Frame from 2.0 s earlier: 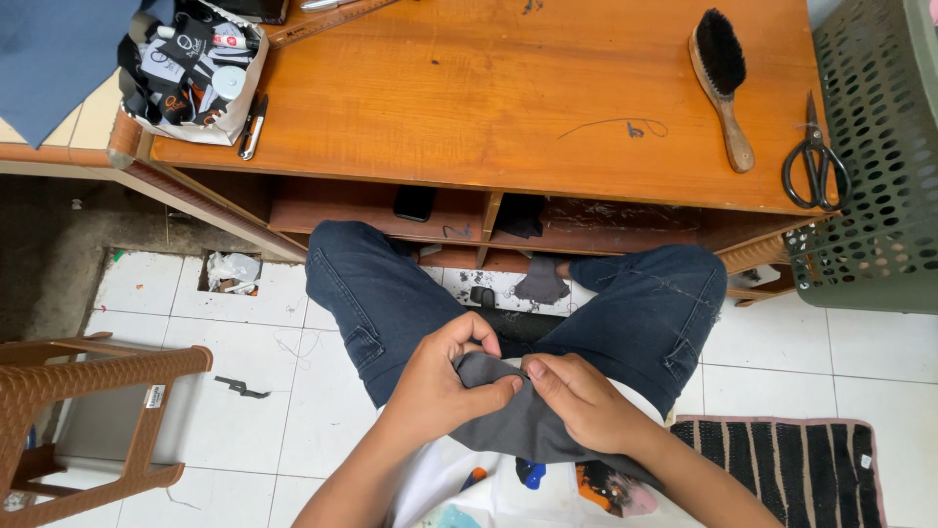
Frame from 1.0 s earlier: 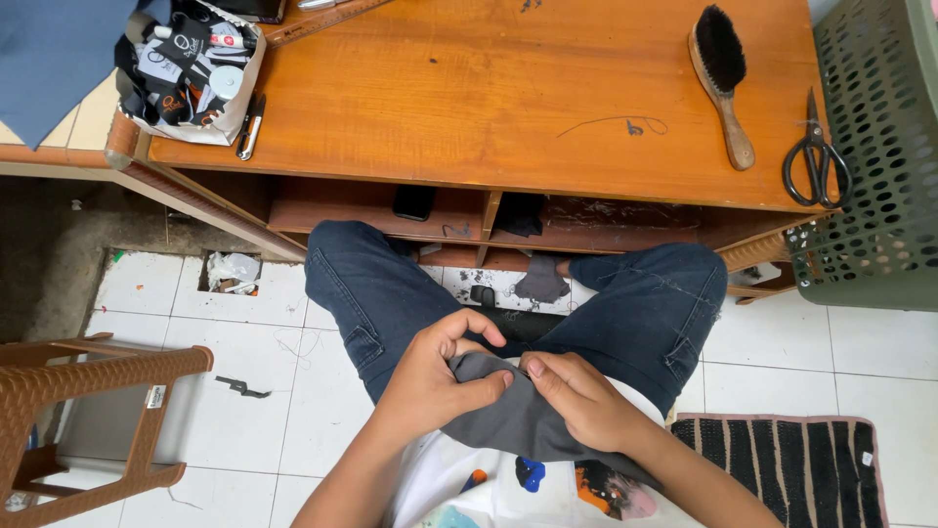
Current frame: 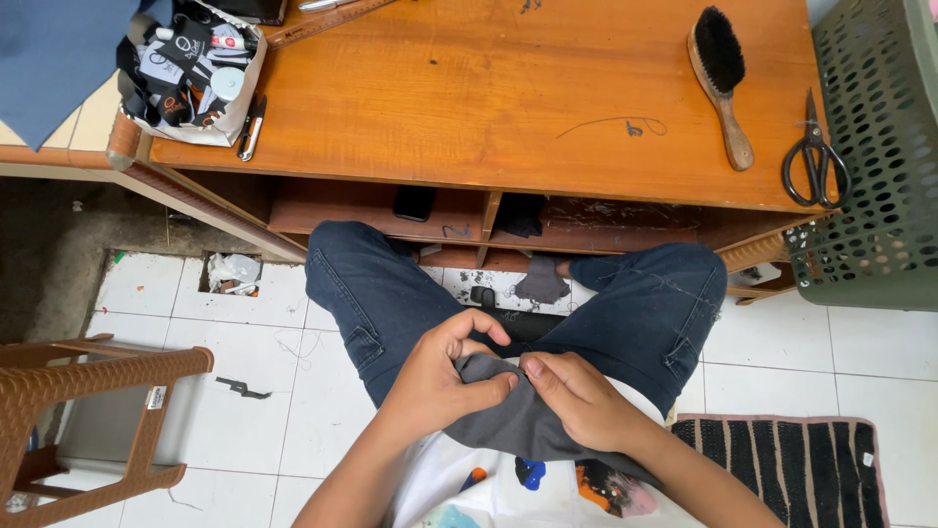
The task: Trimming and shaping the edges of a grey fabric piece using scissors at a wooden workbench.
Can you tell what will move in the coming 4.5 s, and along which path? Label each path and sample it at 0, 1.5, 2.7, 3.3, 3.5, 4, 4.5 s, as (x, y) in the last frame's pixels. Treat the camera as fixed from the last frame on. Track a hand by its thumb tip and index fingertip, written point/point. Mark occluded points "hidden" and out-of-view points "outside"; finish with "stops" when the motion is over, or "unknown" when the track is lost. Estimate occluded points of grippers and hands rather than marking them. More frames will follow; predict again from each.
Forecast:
left hand: (514, 378)/(502, 348) (507, 368)/(501, 370) (515, 371)/(499, 376) stops

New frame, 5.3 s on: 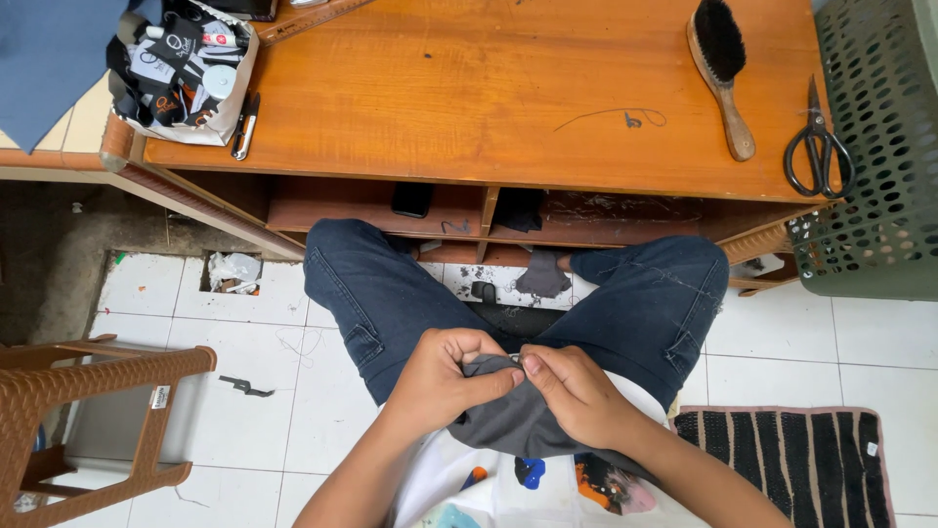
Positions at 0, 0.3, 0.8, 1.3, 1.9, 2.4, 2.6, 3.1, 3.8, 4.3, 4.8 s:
grey fabric piece: (522, 417) (522, 418) (521, 418) (522, 420) (522, 421) (524, 416) (524, 408) (507, 383) (471, 370) (479, 371) (495, 380)
small black thread snips: hidden hidden hidden hidden hidden (562, 370) (573, 365) (601, 331) (591, 343) stops
left hand: (520, 374)/(507, 381) (521, 374)/(507, 381) (521, 375)/(508, 382) (524, 375)/(511, 382) (524, 375)/(512, 383) (520, 366)/(511, 371) (507, 350)/(502, 354) (427, 345)/(402, 345) (378, 295)/(371, 291) (374, 289)/(395, 292) (457, 332)/(430, 309)
right hand: (526, 358)/(549, 390) (527, 358)/(547, 389) (525, 358)/(543, 390) (525, 359)/(545, 391) (523, 359)/(543, 389) (542, 378)/(553, 375) (532, 361)/(566, 369) (562, 347)/(596, 353) (552, 359)/(580, 361) (553, 363)/(580, 363) (552, 353)/(583, 362)

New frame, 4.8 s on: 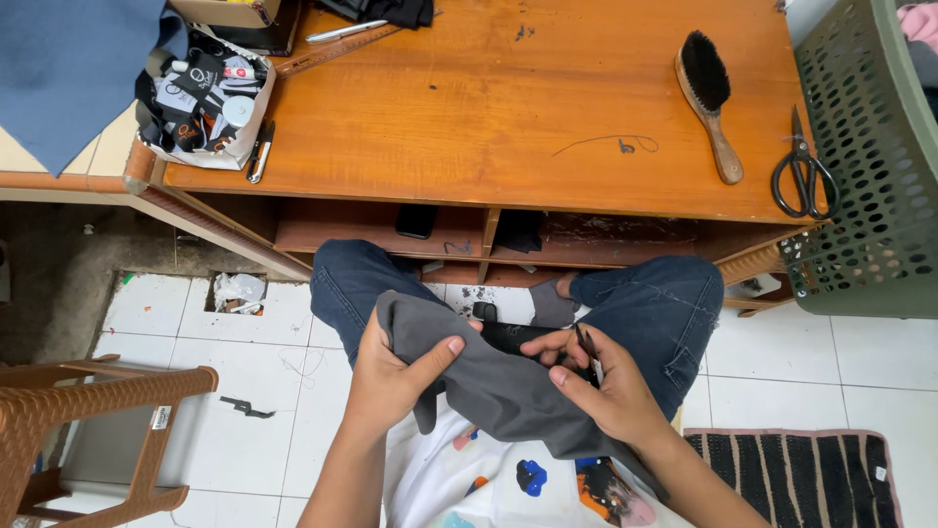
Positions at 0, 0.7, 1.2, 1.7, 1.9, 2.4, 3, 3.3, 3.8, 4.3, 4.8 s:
grey fabric piece: (498, 389) (529, 411) (533, 408) (533, 404) (533, 402) (533, 409) (541, 408) (541, 404) (546, 403) (540, 412) (536, 411)
small black thread snips: (591, 358) (594, 351) (604, 343) (599, 346) (615, 340) (591, 360) (595, 352) (611, 342) (662, 335) (609, 352) (653, 336)
left hand: (462, 341)/(436, 320) (526, 394)/(519, 356) (527, 401)/(508, 353) (529, 405)/(478, 370) (530, 407)/(478, 370) (529, 405)/(482, 366) (539, 418)/(499, 372) (540, 421)/(506, 372) (544, 418)/(502, 370) (526, 376)/(518, 381) (520, 365)/(531, 386)
right hand: (553, 363)/(582, 372) (537, 374)/(582, 368) (552, 354)/(585, 362) (550, 361)/(587, 365) (567, 344)/(598, 357) (540, 378)/(582, 376) (538, 373)/(583, 368) (553, 353)/(594, 359) (615, 319)/(650, 340) (549, 367)/(592, 364) (611, 315)/(634, 343)

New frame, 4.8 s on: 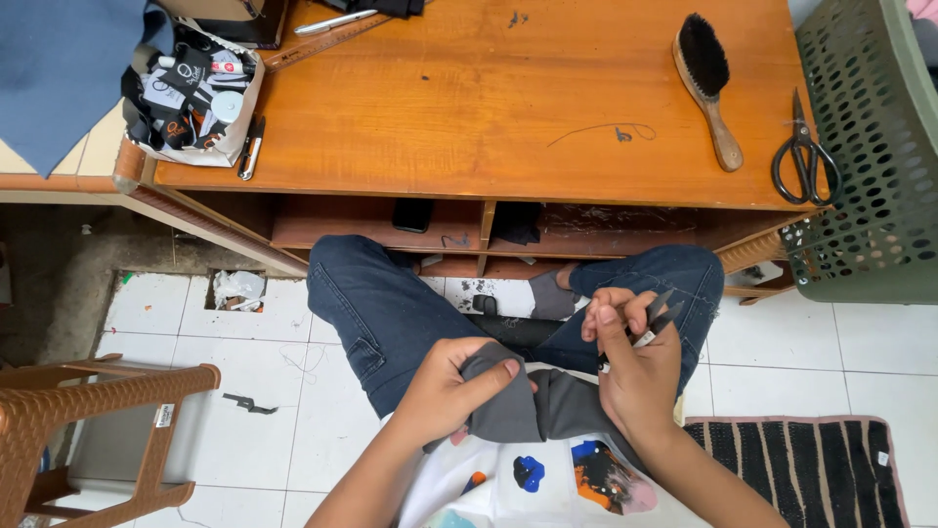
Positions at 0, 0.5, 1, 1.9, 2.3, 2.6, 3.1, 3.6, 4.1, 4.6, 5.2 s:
grey fabric piece: (531, 406) (498, 387) (501, 396) (516, 402) (522, 414) (538, 404) (503, 371) (517, 385) (516, 390) (514, 392) (504, 407)
small black thread snips: (648, 329) (582, 358) (588, 345) (581, 346) (573, 359) (642, 322) (615, 345) (660, 363) (644, 370) (629, 368) (567, 393)
left hand: (513, 360)/(525, 381) (457, 321)/(459, 349) (436, 308)/(447, 344) (510, 369)/(494, 389) (523, 393)/(488, 403) (531, 390)/(492, 406) (434, 332)/(436, 350) (430, 350)/(437, 377) (414, 334)/(455, 357) (492, 378)/(450, 361) (489, 369)/(455, 369)
right hand: (605, 308)/(629, 336) (528, 382)/(572, 373) (538, 355)/(571, 362) (528, 364)/(567, 359) (519, 376)/(566, 361) (583, 309)/(618, 335) (552, 361)/(606, 361) (595, 368)/(650, 370) (578, 379)/(633, 381) (580, 379)/(607, 379) (568, 363)/(560, 404)

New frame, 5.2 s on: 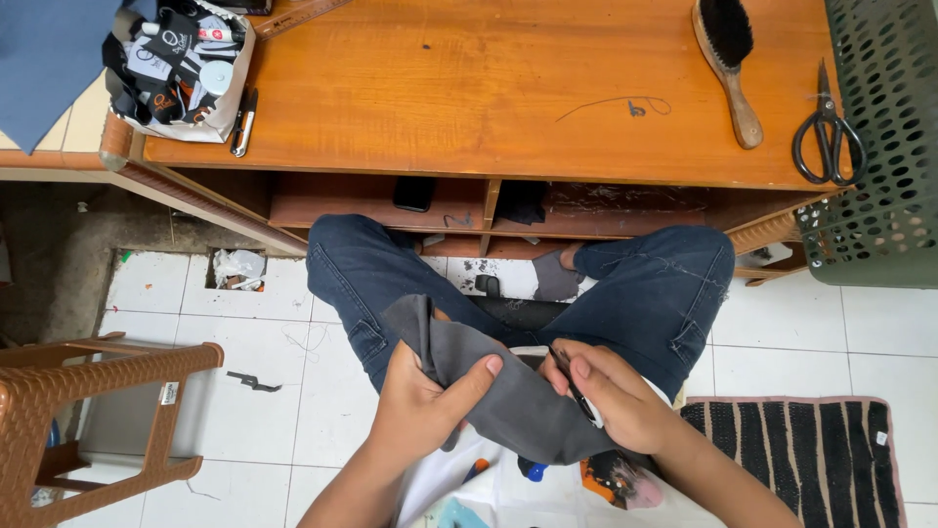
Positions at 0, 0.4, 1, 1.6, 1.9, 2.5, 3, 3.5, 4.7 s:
left hand: (494, 359)/(458, 359) (512, 378)/(472, 345) (525, 390)/(474, 351) (516, 373)/(478, 357) (509, 365)/(463, 358) (508, 368)/(461, 364) (508, 366)/(461, 359) (508, 364)/(461, 363) (510, 362)/(469, 357)
right hand: (578, 355)/(568, 396) (596, 343)/(576, 381) (560, 373)/(559, 400) (553, 366)/(534, 407) (550, 367)/(541, 404) (542, 358)/(559, 401) (541, 360)/(529, 403) (540, 359)/(532, 403) (540, 358)/(505, 389)

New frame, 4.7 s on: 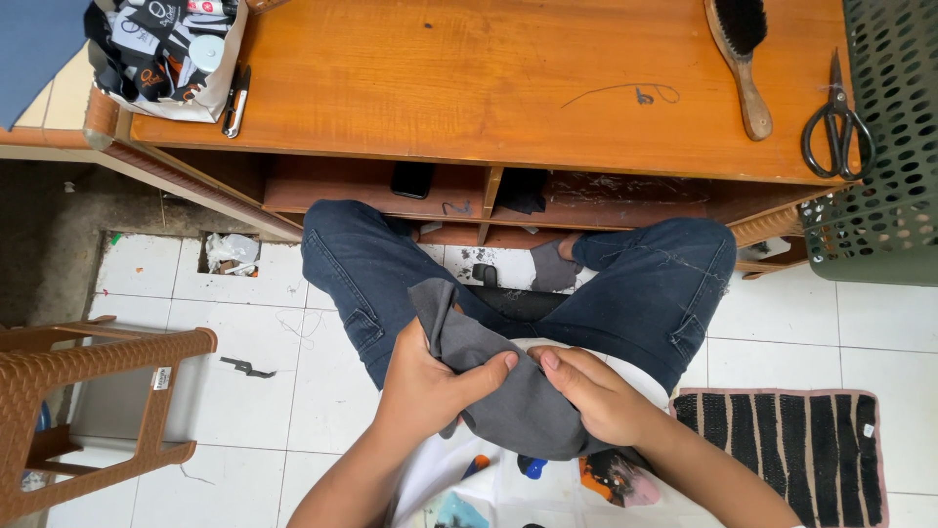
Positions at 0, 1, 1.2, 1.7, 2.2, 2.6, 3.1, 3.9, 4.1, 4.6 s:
left hand: (512, 356)/(471, 350) (519, 360)/(490, 346) (519, 360)/(488, 348) (521, 362)/(490, 349) (521, 365)/(490, 349) (524, 367)/(495, 344) (526, 367)/(495, 345) (531, 369)/(509, 351) (533, 370)/(518, 350) (533, 368)/(519, 348)
right hand: (543, 352)/(506, 383) (542, 351)/(523, 393) (542, 351)/(518, 389) (542, 351)/(508, 383) (542, 350)/(515, 389) (541, 351)/(516, 390) (543, 351)/(507, 385) (544, 348)/(521, 390) (544, 346)/(507, 380) (545, 345)/(506, 376)

